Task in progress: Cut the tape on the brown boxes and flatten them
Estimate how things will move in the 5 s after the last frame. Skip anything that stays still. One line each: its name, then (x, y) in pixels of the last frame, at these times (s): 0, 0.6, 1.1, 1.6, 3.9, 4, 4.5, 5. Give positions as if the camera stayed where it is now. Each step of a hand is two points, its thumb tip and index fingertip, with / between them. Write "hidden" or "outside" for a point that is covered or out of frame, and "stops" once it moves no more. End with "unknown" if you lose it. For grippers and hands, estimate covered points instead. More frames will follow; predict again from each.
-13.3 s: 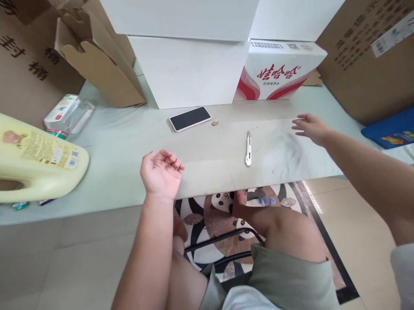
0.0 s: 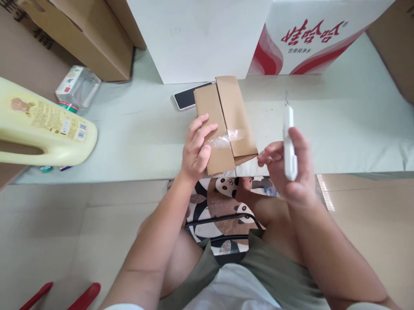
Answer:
brown cardboard box: (224, 126) (230, 124) (232, 124) (229, 123) (217, 149) (214, 148) (208, 128) (208, 122)
white utility knife: (290, 139) (272, 171) (261, 170) (288, 192) hidden hidden hidden hidden
left hand: (208, 148)/(217, 128) (227, 150)/(228, 129) (228, 149)/(228, 129) (224, 150)/(225, 130) (175, 133)/(170, 143) (171, 130)/(168, 138) (155, 124)/(164, 123) (162, 124)/(163, 125)
right hand: (272, 173)/(277, 137) (263, 174)/(255, 162) (253, 171)/(245, 161) (274, 185)/(263, 175) (280, 137)/(273, 144) (282, 136)/(275, 144) (268, 136)/(260, 132) (253, 145)/(254, 147)

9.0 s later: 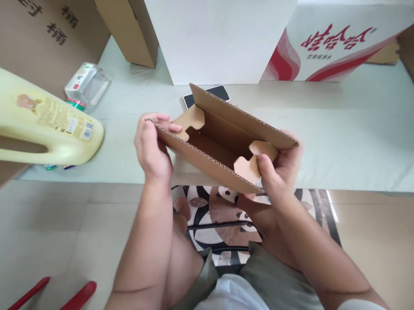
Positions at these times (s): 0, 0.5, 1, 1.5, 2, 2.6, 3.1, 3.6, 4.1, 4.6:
brown cardboard box: (223, 142) (220, 151) (224, 156) (225, 156) (228, 156) (226, 157) (227, 154) (222, 153) (213, 143) (225, 115)
left hand: (145, 116)/(169, 122) (181, 120)/(171, 112) (190, 130)/(190, 116) (187, 130)/(194, 129) (186, 131)/(192, 133) (189, 130)/(195, 129) (186, 131)/(196, 132) (182, 129)/(188, 127) (172, 120)/(174, 121) unknown
right hand: (259, 156)/(277, 133) (276, 169)/(254, 158) (276, 172)/(250, 160) (267, 172)/(256, 164) (283, 162)/(267, 151) (270, 165)/(262, 161) (279, 160)/(269, 143) (264, 148)/(255, 145) (251, 159)/(247, 144) (251, 148)/(248, 136)

